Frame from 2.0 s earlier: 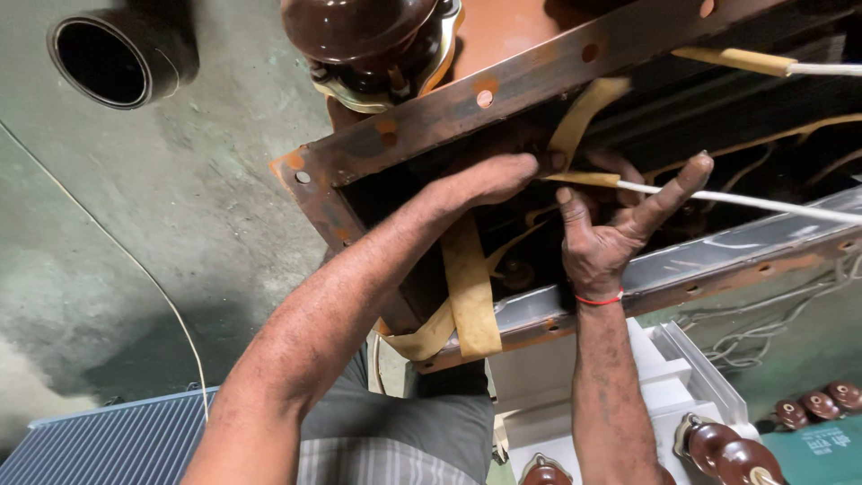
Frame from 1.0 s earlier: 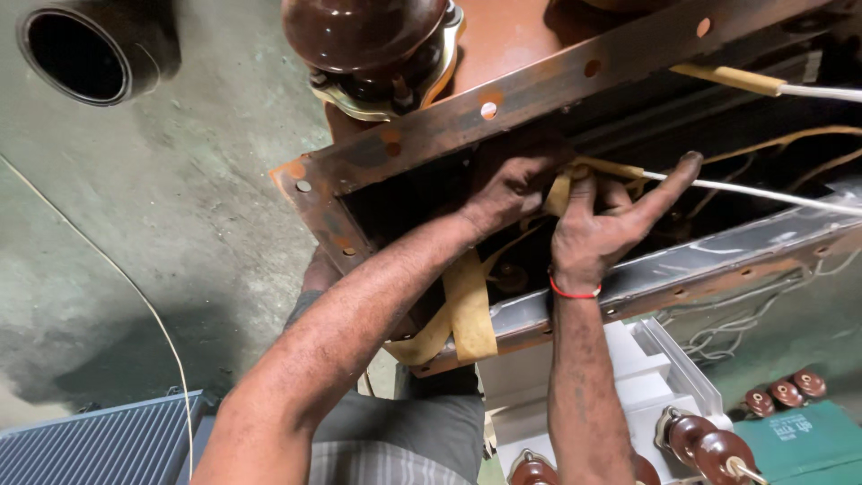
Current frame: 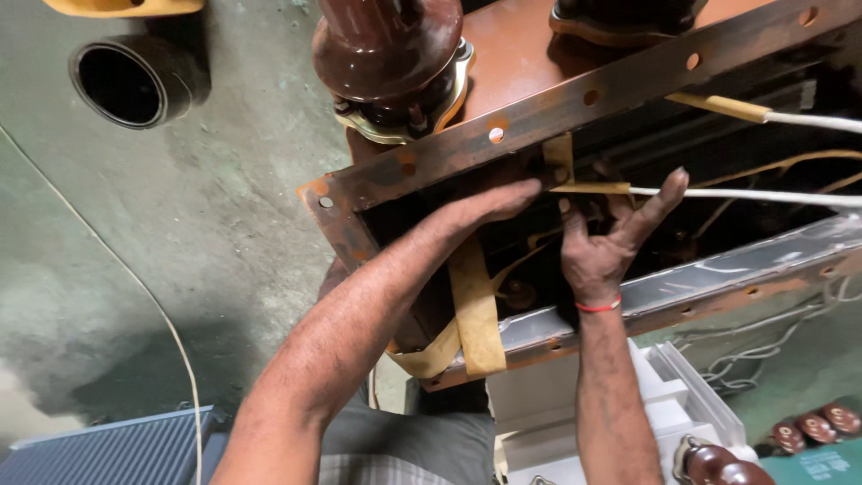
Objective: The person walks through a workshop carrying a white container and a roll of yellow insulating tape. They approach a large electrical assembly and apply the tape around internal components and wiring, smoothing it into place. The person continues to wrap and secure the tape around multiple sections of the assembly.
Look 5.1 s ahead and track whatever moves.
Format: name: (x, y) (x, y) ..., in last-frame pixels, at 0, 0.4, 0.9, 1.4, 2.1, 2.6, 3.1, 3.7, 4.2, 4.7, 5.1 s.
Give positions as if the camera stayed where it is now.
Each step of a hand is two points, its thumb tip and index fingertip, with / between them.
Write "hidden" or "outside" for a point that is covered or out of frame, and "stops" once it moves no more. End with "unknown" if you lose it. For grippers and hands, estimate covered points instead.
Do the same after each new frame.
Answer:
short yellow tape strip: (559, 159) (554, 152) (549, 193) (561, 205) hidden hidden hidden hidden hidden hidden hidden
white lead wire with yellow sleeve: (646, 191) (626, 184) (660, 178) (674, 189) (642, 198) (649, 201) (635, 212) (632, 172) (581, 165) (570, 161) (558, 149)
left hand: (531, 152)/(564, 127) (544, 162)/(558, 132) (570, 157)/(563, 135) (556, 206)/(590, 170) (561, 189)/(562, 158) (552, 166)/(558, 145) (555, 149)/(553, 140) (509, 176)/(526, 157) (487, 184)/(509, 162) (489, 174)/(500, 158) (487, 169)/(500, 152)
right hand: (569, 206)/(673, 185) (549, 192)/(652, 157) (568, 181)/(659, 153) (580, 193)/(642, 147) (573, 221)/(675, 183) (551, 199)/(647, 164) (544, 199)/(629, 172) (545, 184)/(626, 133) (507, 249)/(577, 225) (445, 203)/(523, 176) (434, 243)/(504, 203)

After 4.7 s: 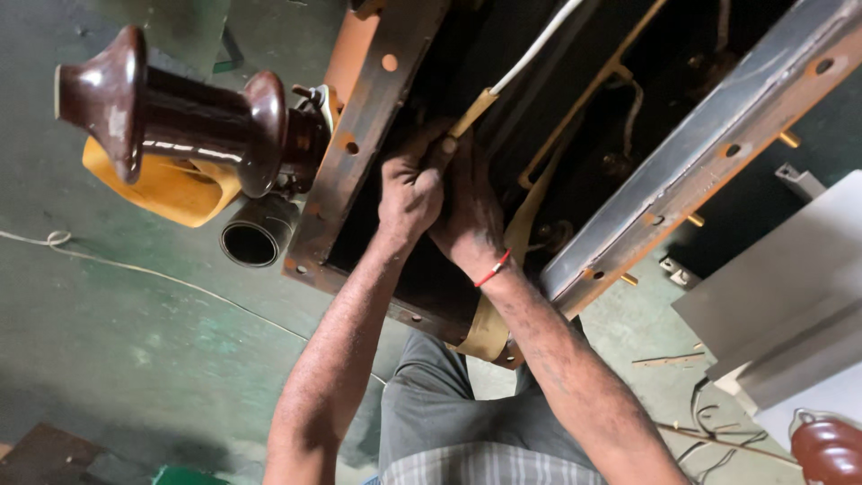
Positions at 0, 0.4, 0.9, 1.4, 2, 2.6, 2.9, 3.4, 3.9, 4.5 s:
white lead wire with yellow sleeve: (509, 77) (486, 77) (497, 83) (531, 121) (543, 113) (573, 97) (578, 82) (549, 77) (508, 46) (299, 207)
left hand: (445, 146)/(448, 125) (434, 146)/(438, 122) (431, 142)/(437, 123) (460, 161)/(461, 144) (470, 155)/(474, 149) (503, 164)/(515, 122) (487, 151)/(501, 100) (466, 97)/(477, 97) (444, 156)/(403, 134) (380, 134)/(375, 150)
right hand: (426, 196)/(463, 129) (438, 235)/(459, 166) (422, 194)/(457, 132) (492, 169)/(504, 124) (490, 158)/(533, 103) (498, 120)/(501, 116) (491, 108)/(490, 121) (590, 245)/(636, 181) (720, 261)/(768, 186) (854, 253)/outside

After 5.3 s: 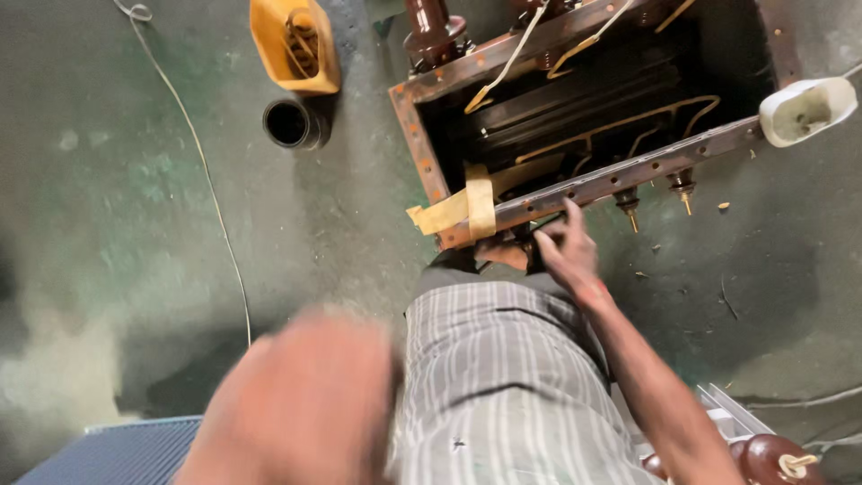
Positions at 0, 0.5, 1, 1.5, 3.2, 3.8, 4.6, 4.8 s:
yellow tape strip: (480, 202) (476, 208) (537, 214) (652, 256) (623, 125) (657, 198) (665, 222) (663, 216)
long yellow tape strip: (447, 213) (447, 213) (447, 213) (447, 213) (391, 249) (430, 211) (434, 186) (433, 180)
right hand: (542, 234)/(567, 199) (480, 192)/(497, 144) (547, 223)/(582, 154) (665, 239)/(722, 174) (684, 94)/(715, 46) (734, 174)/(765, 135) (724, 200)/(753, 166) (725, 194)/(756, 159)

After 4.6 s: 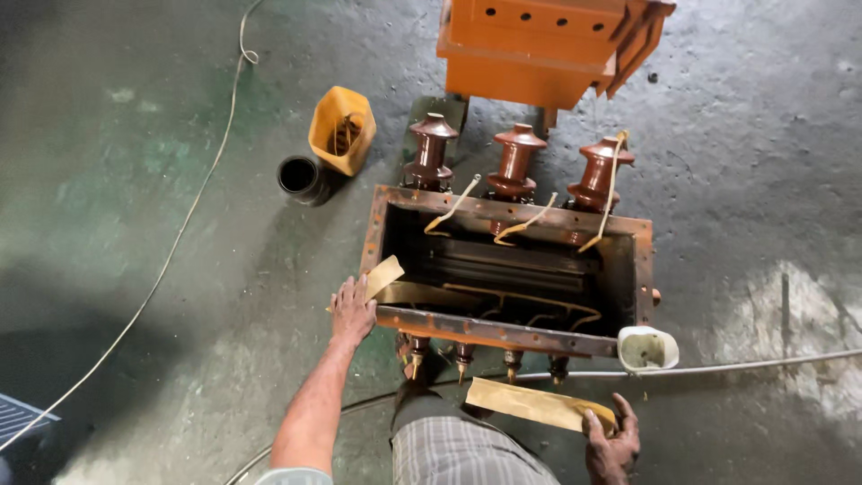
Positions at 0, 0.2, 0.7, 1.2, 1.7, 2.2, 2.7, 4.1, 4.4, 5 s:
yellow tape strip: (539, 406) (539, 400) (521, 374) (510, 380) (507, 391) (514, 403) (510, 400) (482, 478) (441, 466) (413, 444)
long yellow tape strip: (377, 282) (378, 276) (373, 280) (379, 295) (383, 294) (362, 300) (398, 304) (424, 309) stops
left hand: (377, 297)/(363, 267) (378, 294)/(362, 264) (380, 304)/(353, 272) (384, 298)/(364, 266) (388, 278)/(370, 276) (347, 260)/(340, 248) (438, 282)/(436, 273) (454, 437)/(445, 435) (424, 420)/(412, 413) (391, 385)/(399, 392)
right hand: (588, 409)/(616, 392) (589, 404)/(619, 388) (572, 379)/(598, 361) (556, 379)/(580, 359) (553, 392)/(578, 374) (564, 409)/(591, 393) (559, 403)/(585, 385) outside outside outside/(447, 484)

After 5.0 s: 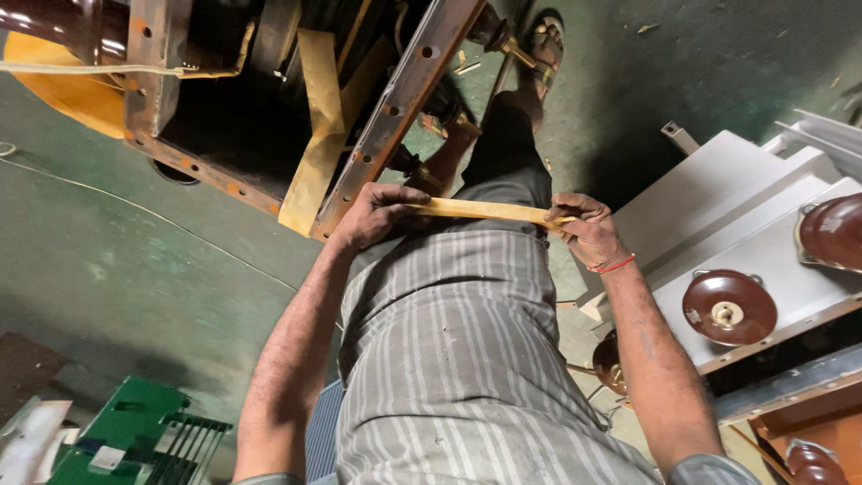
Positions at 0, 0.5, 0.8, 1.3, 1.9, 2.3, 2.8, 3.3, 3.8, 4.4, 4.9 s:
yellow tape strip: (488, 210) (493, 204) (495, 206) (487, 209) (669, 208) (710, 50) (560, 177) (614, 124) (470, 219) (430, 242) (432, 282)
left hand: (413, 206)/(425, 200) (415, 205)/(426, 202) (416, 213)/(426, 210) (422, 200)/(399, 211) (522, 167)/(505, 147) (586, 191)/(609, 136) (513, 189)/(522, 159) (409, 187)/(395, 179) (483, 237)/(480, 203) (427, 204)/(461, 176) (422, 243)/(465, 209)
right hand: (556, 222)/(553, 193) (576, 204)/(571, 166) (556, 208)/(601, 159) (548, 201)/(567, 171) (731, 200)/(785, 162) (612, 162)/(649, 101) (542, 172)/(591, 49) (859, 73)/outside (481, 223)/(467, 86) (450, 212)/(405, 185) (429, 246)/(418, 255)

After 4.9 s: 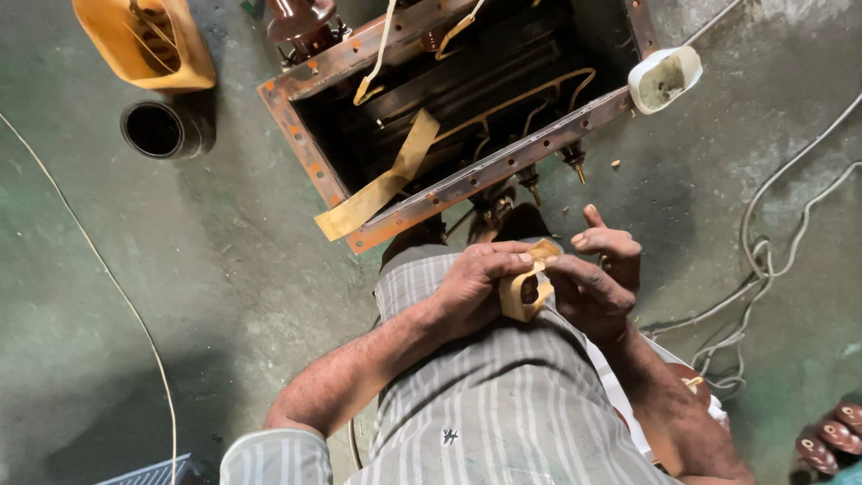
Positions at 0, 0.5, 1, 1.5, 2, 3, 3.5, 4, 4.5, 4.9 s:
yellow tape strip: (523, 286) (523, 267) (525, 131) (536, 108) (532, 105) (522, 104) (526, 102) (513, 101) (499, 81) (494, 81)
white lead wire with yellow sleeve: (475, 11) (475, 11) (475, 11) (532, 39) (567, 17) (548, 12) (561, 27) (555, 23) (539, 5) (538, 10)
left hand: (526, 260)/(549, 254) (528, 240)/(547, 235) (523, 122)/(521, 116) (464, 72)/(462, 54) (488, 64)/(491, 60) (501, 56)/(499, 53) (507, 96)/(507, 64) (495, 72)/(495, 59) (484, 63)/(476, 64) (483, 62)/(476, 59)
right hand: (541, 259)/(551, 254) (541, 234)/(538, 212) (532, 138)/(541, 94) (526, 85)/(526, 56) (517, 67)/(529, 40) (506, 77)/(514, 58) (512, 66)/(528, 47) (530, 59)/(525, 70) (508, 47)/(523, 19) (509, 56)/(523, 24)

